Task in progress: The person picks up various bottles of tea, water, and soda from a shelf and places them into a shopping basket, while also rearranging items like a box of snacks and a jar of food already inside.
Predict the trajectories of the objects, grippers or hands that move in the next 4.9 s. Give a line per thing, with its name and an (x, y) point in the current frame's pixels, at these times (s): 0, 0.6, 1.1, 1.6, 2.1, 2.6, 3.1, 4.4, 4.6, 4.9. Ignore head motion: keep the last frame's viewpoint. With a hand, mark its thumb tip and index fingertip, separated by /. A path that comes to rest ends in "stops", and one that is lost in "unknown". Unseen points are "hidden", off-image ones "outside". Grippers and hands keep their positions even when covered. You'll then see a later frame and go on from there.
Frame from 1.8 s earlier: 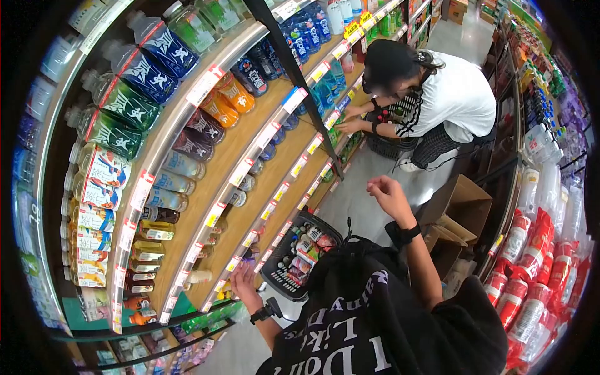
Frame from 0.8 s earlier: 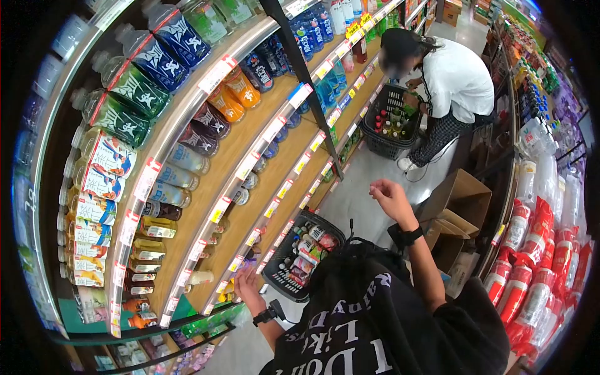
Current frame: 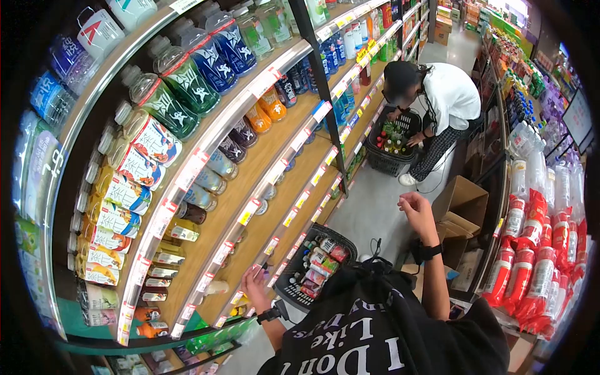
left hand: (249, 272)/(251, 268) (243, 282)/(244, 279) (247, 278)/(248, 274) (249, 275)/(249, 272) (252, 276)/(252, 272) (264, 257)/(265, 253) (291, 247)/(293, 245) (269, 363)/(273, 357) (268, 359)/(272, 352) (274, 355)/(278, 349)
right hand: (402, 200)/(401, 199) (389, 193)/(388, 194) (395, 193)/(395, 193) (401, 195)/(399, 194) (403, 196)/(402, 196) (433, 208)/(432, 208) (444, 207)/(442, 207) (382, 308)/(383, 298) (403, 310)/(405, 300) (412, 311)/(414, 302)

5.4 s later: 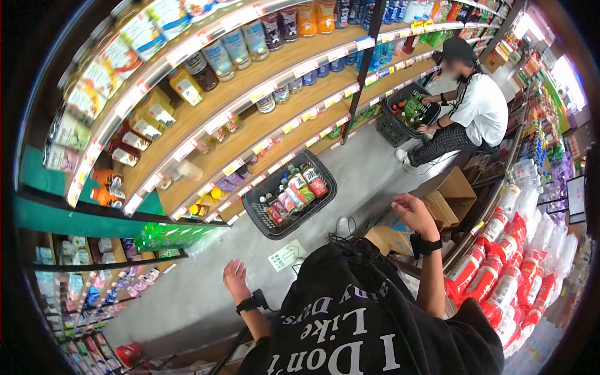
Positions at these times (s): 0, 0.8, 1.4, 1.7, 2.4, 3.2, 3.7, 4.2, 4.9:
left hand: (228, 265)/(232, 260) (284, 182)/(284, 182) (274, 162)/(278, 160) (254, 162)/(257, 161) (257, 155)/(261, 154) (198, 206)/(203, 202) (183, 187)/(180, 187) (196, 165)/(194, 169) (227, 180)/(214, 180)
right hand: (395, 205)/(396, 200) (431, 184)/(430, 185) (436, 211)/(434, 213) (444, 217)/(442, 218) (450, 204)/(445, 205) (388, 148)/(387, 150) (334, 157)/(335, 157) (386, 225)/(385, 225) (350, 237)/(350, 237)

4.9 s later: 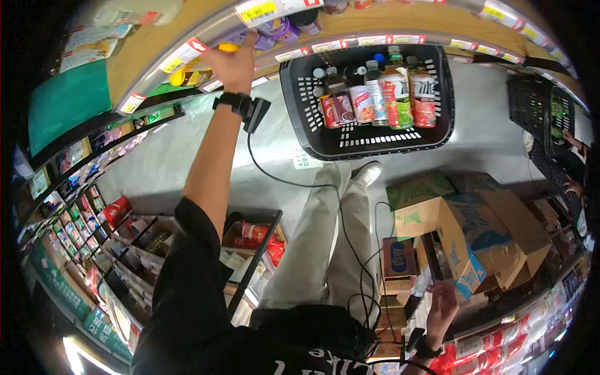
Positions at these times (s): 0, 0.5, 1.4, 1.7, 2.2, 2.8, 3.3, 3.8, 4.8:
purple milk tea cup: (255, 39) (239, 71) (325, 73) (331, 84) (327, 82) stops
purple milk tea cup: (275, 25) (275, 25) (275, 25) (275, 25) (275, 25) (275, 25) (270, 19) (349, 71) (351, 63)
left hand: (254, 33)/(221, 28) (258, 71)/(242, 71) (341, 80)/(325, 60) (330, 91)/(334, 74) (335, 90)/(326, 72) (327, 80)/(322, 70) (295, 15)/(263, 10) (358, 87)/(342, 54) (352, 75)/(346, 55)
right hand: (438, 289)/(437, 285) (426, 274)/(424, 269) (334, 129)/(337, 128) (345, 132)/(347, 134) (349, 130)/(349, 132) (370, 152)/(370, 153) (381, 159)/(381, 158) (385, 165)/(383, 163) (395, 181)/(394, 179)

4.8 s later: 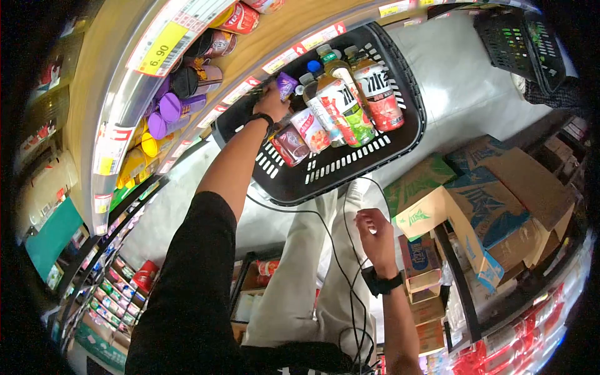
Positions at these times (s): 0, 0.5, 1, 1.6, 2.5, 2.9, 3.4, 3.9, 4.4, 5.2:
left hand: (288, 101)/(274, 81) (255, 187)/(253, 178) (225, 270)/(231, 268) (354, 340)/(351, 322) (251, 349)/(251, 340) (240, 371)/(240, 363) outside/(222, 374) outside unknown
right hand: (362, 219)/(362, 215) (479, 294)/(475, 289) (533, 346)/(531, 345) (549, 335)/(548, 330) unknown

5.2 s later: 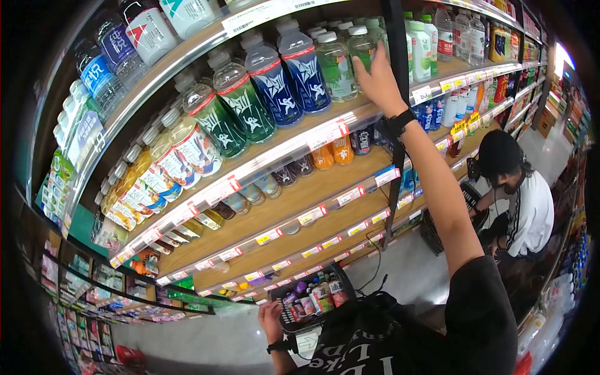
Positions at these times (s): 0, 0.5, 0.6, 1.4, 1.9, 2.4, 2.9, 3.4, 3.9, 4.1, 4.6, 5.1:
clear bottle with green label and white cap: (363, 53) (368, 54) (369, 59) (401, 221) (396, 238) (339, 262) (331, 270) (333, 267) (330, 268) (330, 267) (332, 266) (329, 271)
left hand: (269, 305)/(270, 302) (277, 299)/(277, 296) (281, 296)/(282, 293) (284, 284)/(288, 278) (302, 267)/(312, 259) (317, 262)/(351, 263) (307, 267)/(343, 263) (308, 263)/(347, 264) (309, 264)/(346, 265) (308, 264)/(341, 263) (310, 263)/(347, 265) (305, 268)/(345, 268)
right hand: (356, 59)/(380, 42) (359, 68)/(389, 50) (359, 72)/(392, 53) (432, 199)/(388, 175) (415, 215)/(379, 201) (354, 246)/(352, 235) (350, 253)/(347, 243) (354, 267)/(350, 242) (350, 277)/(346, 240) (347, 285)/(346, 238) (350, 286)/(349, 240) (349, 279)/(344, 246)

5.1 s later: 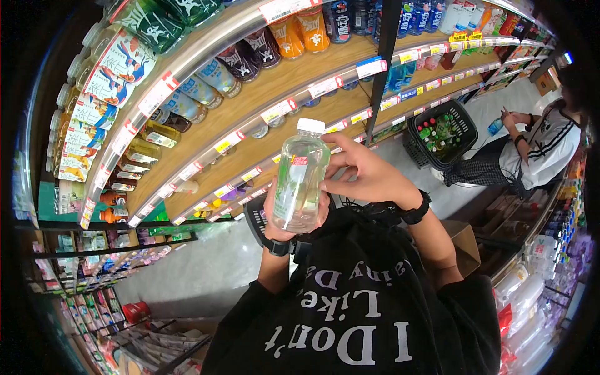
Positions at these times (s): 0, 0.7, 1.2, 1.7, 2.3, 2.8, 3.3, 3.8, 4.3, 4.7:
clear bottle with green label and white cap: (300, 178) (300, 202) (288, 223) (291, 220) (286, 210) stops
left hand: (269, 176)/(320, 174) (292, 220)/(287, 211) (284, 232)/(277, 232) (291, 228)/(286, 231) (289, 222)/(279, 220) (284, 236)/(282, 234) (206, 235)/(209, 230) (203, 229)/(207, 225) (218, 228)/(221, 223) (220, 229)/(222, 224)
right hand: (326, 190)/(318, 144) (298, 187)/(295, 181) (283, 222)/(290, 216) (284, 226)/(288, 216) (289, 220)/(289, 214) (304, 206)/(304, 204) (317, 103)/(319, 91) outside outside outside

